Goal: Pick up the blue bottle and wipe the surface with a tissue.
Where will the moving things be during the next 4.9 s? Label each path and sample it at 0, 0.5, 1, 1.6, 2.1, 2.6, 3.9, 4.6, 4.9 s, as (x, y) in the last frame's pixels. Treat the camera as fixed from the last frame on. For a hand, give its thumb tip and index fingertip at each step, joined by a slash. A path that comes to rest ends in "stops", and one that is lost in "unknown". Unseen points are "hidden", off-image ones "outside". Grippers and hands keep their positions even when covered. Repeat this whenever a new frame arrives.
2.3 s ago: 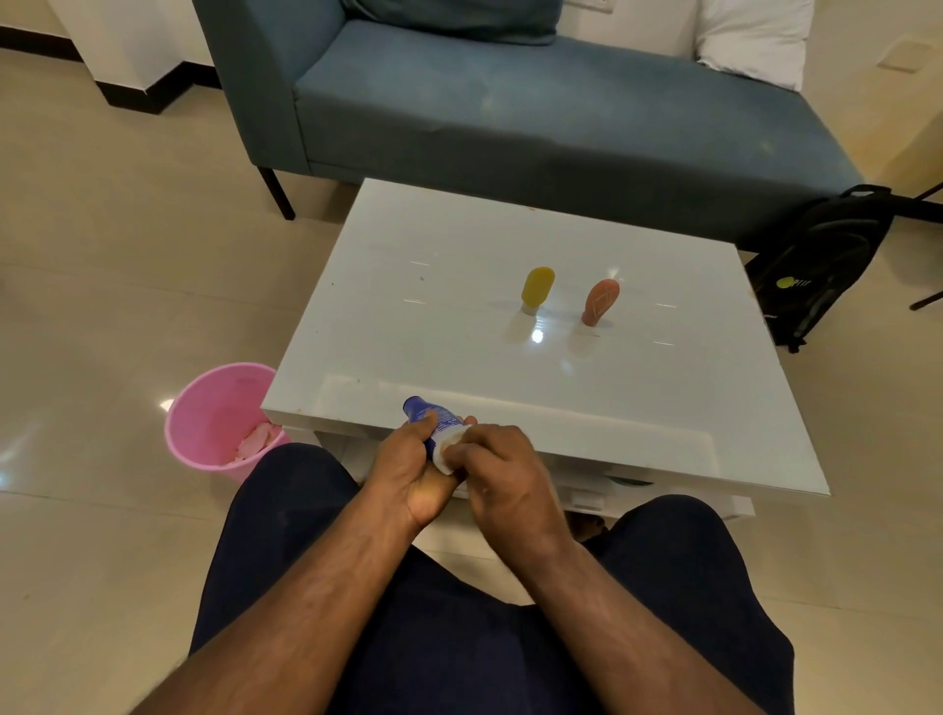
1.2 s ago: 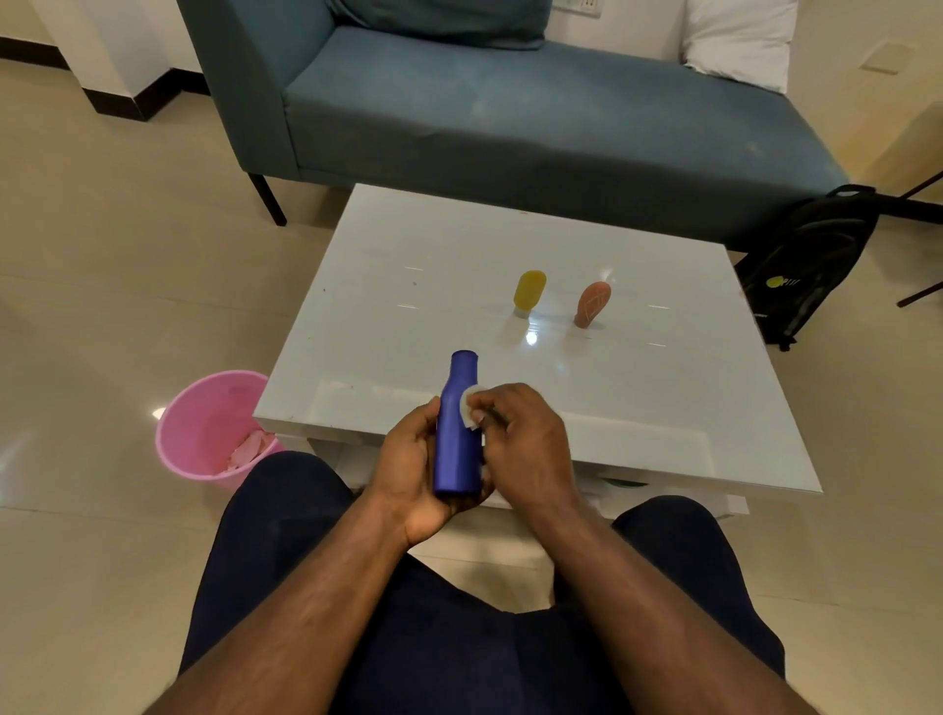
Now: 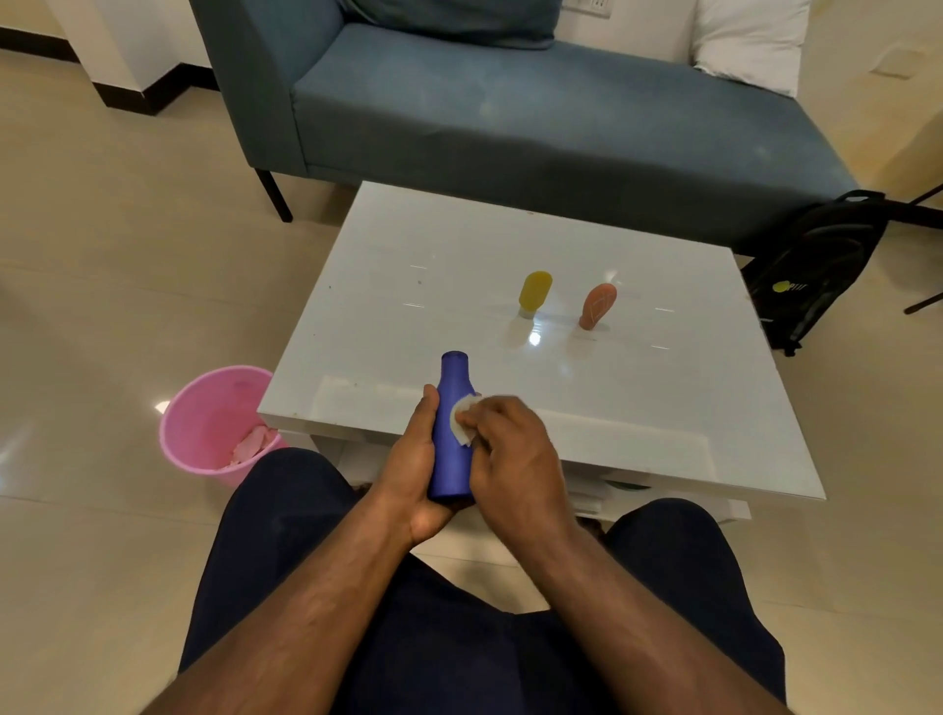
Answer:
blue plastic bottle: (454, 431) (472, 434) (478, 425) (490, 432) (494, 434) (494, 433) (480, 437) (482, 442) (471, 433)
crumpled white tissue: (463, 419) (475, 396) (520, 378) (540, 409) (547, 417) hidden (495, 410) (516, 379) (565, 381)
left hand: (440, 391)/(487, 409) (459, 396)/(499, 419) (507, 437)/(478, 385) (519, 457)/(497, 403) (522, 461)/(506, 408) (518, 456)/(502, 404) (510, 451)/(490, 407) (489, 408)/(498, 423) (468, 403)/(492, 434)
right hand: (475, 437)/(459, 424) (484, 410)/(474, 400) (540, 383)/(528, 365) (524, 387)/(521, 380) (527, 397)/(524, 393) (529, 390)/(520, 387) (488, 434)/(486, 398) (523, 363)/(522, 351) (574, 370)/(579, 354)

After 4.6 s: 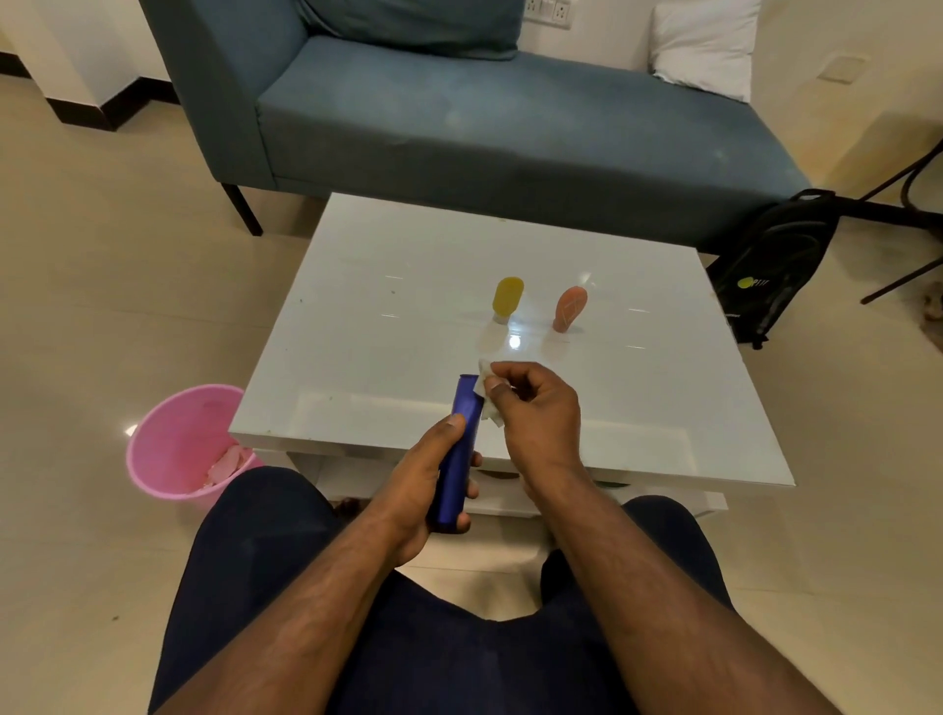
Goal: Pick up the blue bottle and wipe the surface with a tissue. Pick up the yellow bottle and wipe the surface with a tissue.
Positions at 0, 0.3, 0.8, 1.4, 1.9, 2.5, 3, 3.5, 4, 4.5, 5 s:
blue plastic bottle: (457, 454) (445, 446) (454, 428) (449, 321) (452, 279) (448, 284) stops
yellow squeeze bottle with white cap: (507, 298) (507, 298) (507, 298) (507, 298) (507, 298) (507, 298) (507, 298) (507, 298) (507, 298) (495, 312) (495, 369)
crumpled white tissue: (488, 389) (536, 389) (514, 431) (513, 384) (506, 386) (506, 388) (506, 388) (509, 392) (517, 391) (527, 390) (523, 401)
left hand: (461, 419)/(473, 434) (441, 416)/(467, 445) (462, 418)/(462, 429) (445, 330)/(437, 317) (440, 292)/(443, 277) (439, 297)/(440, 279) (434, 307)/(431, 280) (476, 347)/(464, 341) (509, 325)/(490, 306) (510, 329)/(494, 325) (509, 399)/(500, 382)
right hand: (494, 373)/(492, 362) (544, 377)/(549, 362) (519, 419)/(519, 407) (516, 372)/(518, 365) (510, 379)/(510, 369) (508, 379)/(507, 371) (507, 379)/(507, 371) (511, 381)/(511, 374) (519, 381)/(518, 372) (528, 380)/(529, 370) (524, 388)/(524, 376)

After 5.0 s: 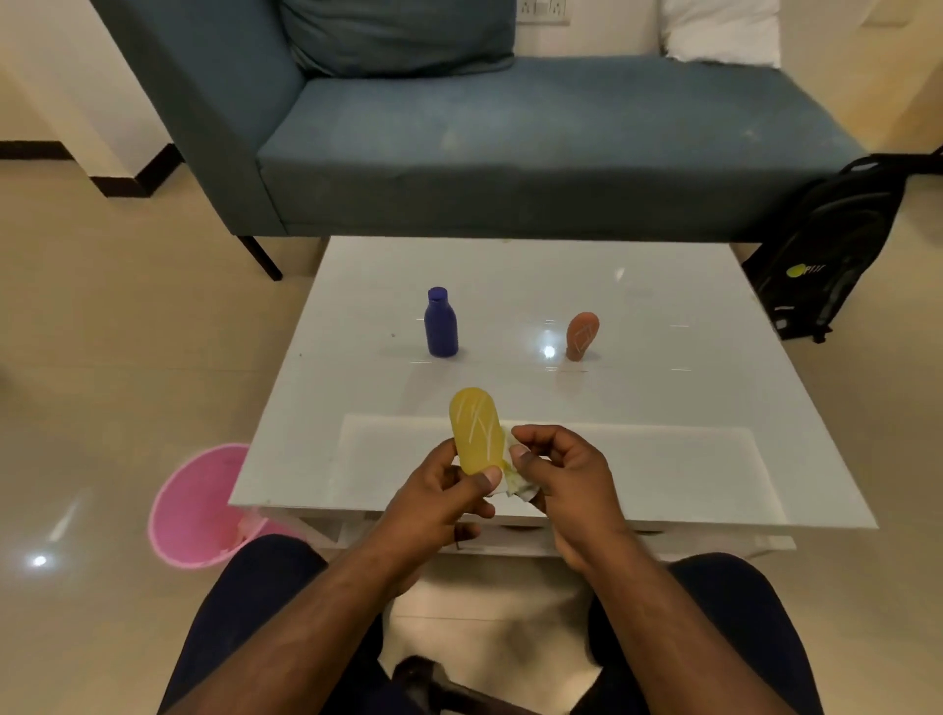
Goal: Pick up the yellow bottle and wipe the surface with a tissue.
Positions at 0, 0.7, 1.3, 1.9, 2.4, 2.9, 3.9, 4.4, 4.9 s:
yellow squeeze bottle with white cap: (477, 433) (472, 524) (464, 520) (453, 530) (446, 528) (442, 516) (452, 507) (456, 502) (449, 516)
crumpled white tissue: (514, 467) (519, 485) (485, 482) (462, 475) (446, 507) (440, 536) (434, 517) (437, 521) (446, 527)
left hand: (494, 470)/(488, 445) (433, 515)/(488, 526) (425, 504)/(490, 516) (415, 503)/(495, 519) (405, 503)/(492, 505) stops
right hand: (515, 452)/(514, 438) (538, 483)/(523, 460) (498, 505)/(483, 475) (470, 515)/(462, 471) (460, 568)/(444, 514) (457, 591)/(440, 546) (451, 583)/(433, 535) (455, 561)/(440, 524) (458, 568)/(443, 528)

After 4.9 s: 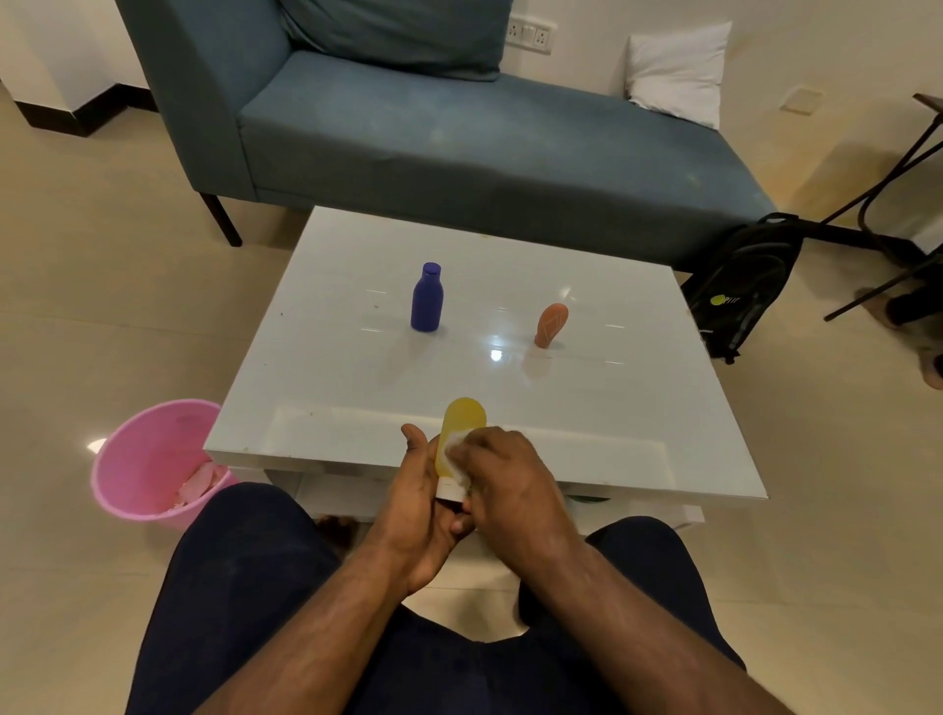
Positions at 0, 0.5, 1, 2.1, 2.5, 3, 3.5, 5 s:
yellow squeeze bottle with white cap: (457, 442) (453, 441) (460, 440) (465, 451) (456, 454) (448, 459) (446, 460) (449, 467)
crumpled white tissue: (452, 453) (458, 451) (470, 441) (484, 412) (471, 426) (451, 444) (449, 466) (465, 433)
left hand: (420, 424)/(489, 439) (436, 433)/(482, 450) (441, 433)/(490, 448) (443, 434)/(480, 456) (441, 435)/(468, 421) (442, 422)/(491, 450) (433, 428)/(484, 453) (434, 426)/(473, 452)
right hand: (460, 488)/(450, 453) (478, 459)/(461, 437) (483, 453)/(468, 433) (497, 419)/(484, 408) (478, 431)/(467, 419) (465, 453)/(445, 439) (468, 470)/(449, 448) (486, 435)/(467, 422)

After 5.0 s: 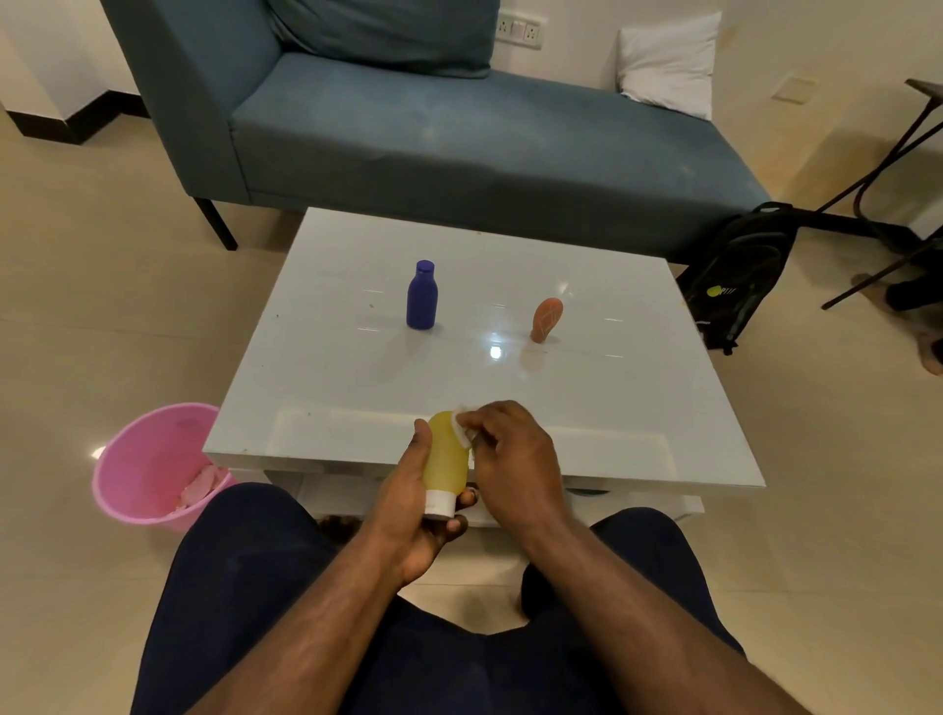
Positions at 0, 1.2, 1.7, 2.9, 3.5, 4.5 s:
yellow squeeze bottle with white cap: (445, 461) (439, 463) (450, 470) (462, 471) (468, 479) (459, 477)
crumpled white tissue: (460, 427) (444, 471) (469, 446) (488, 458) (485, 459) (471, 458)
left hand: (429, 421)/(469, 447) (425, 425)/(457, 449) (441, 427)/(469, 442) (494, 474)/(494, 447) (494, 482)/(499, 462) (487, 479)/(490, 452)
right hand: (481, 429)/(462, 417) (458, 479)/(440, 466) (484, 446)/(472, 435) (501, 456)/(479, 438) (506, 460)/(486, 441) (487, 461)/(465, 446)

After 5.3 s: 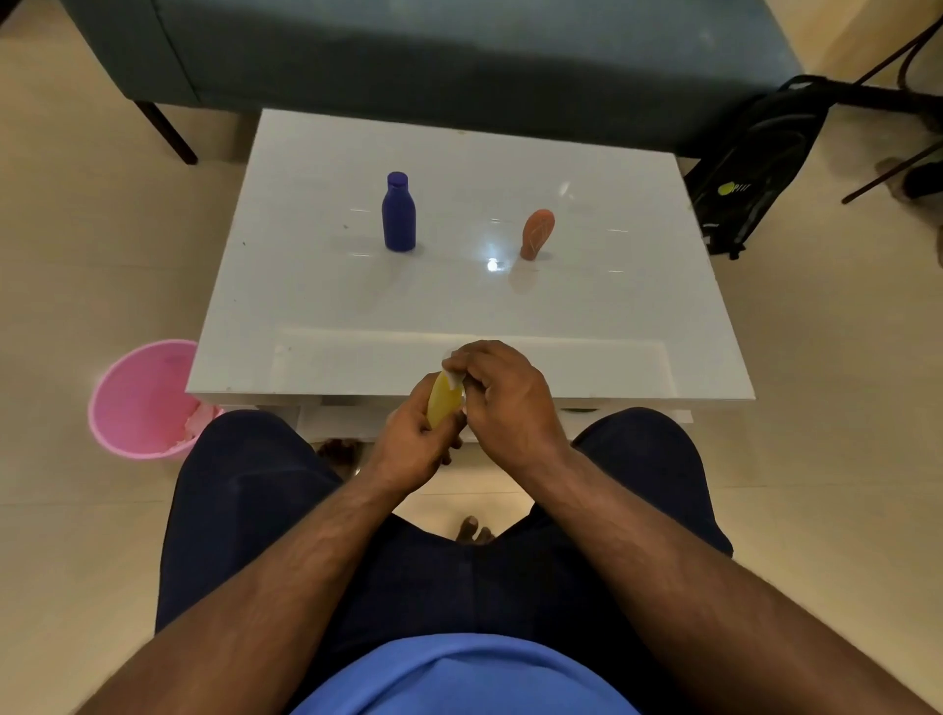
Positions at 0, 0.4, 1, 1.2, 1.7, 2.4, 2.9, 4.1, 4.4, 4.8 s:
yellow squeeze bottle with white cap: (443, 401) (436, 405) (439, 406) (432, 408) (438, 382) (433, 254) (442, 261) (454, 274) (435, 265) (431, 265)
crumpled white tissue: (452, 376) (439, 383) (452, 367) (429, 393) (453, 332) (435, 241) (454, 220) (466, 213) (437, 264) (473, 251)
left hand: (465, 406)/(459, 381) (460, 400)/(462, 387) (404, 360)/(464, 393) (406, 361)/(465, 393) (441, 353)/(462, 363) (396, 192)/(477, 234) (396, 200)/(474, 238) (403, 214)/(480, 229) (405, 212)/(473, 232) (414, 221)/(460, 233)
right hand: (473, 375)/(452, 359) (462, 379)/(445, 362) (467, 369)/(452, 357) (448, 407)/(431, 393) (471, 336)/(459, 320) (454, 267)/(433, 241) (470, 237)/(455, 209) (475, 236)/(470, 209) (468, 264)/(447, 242) (490, 243)/(474, 213)

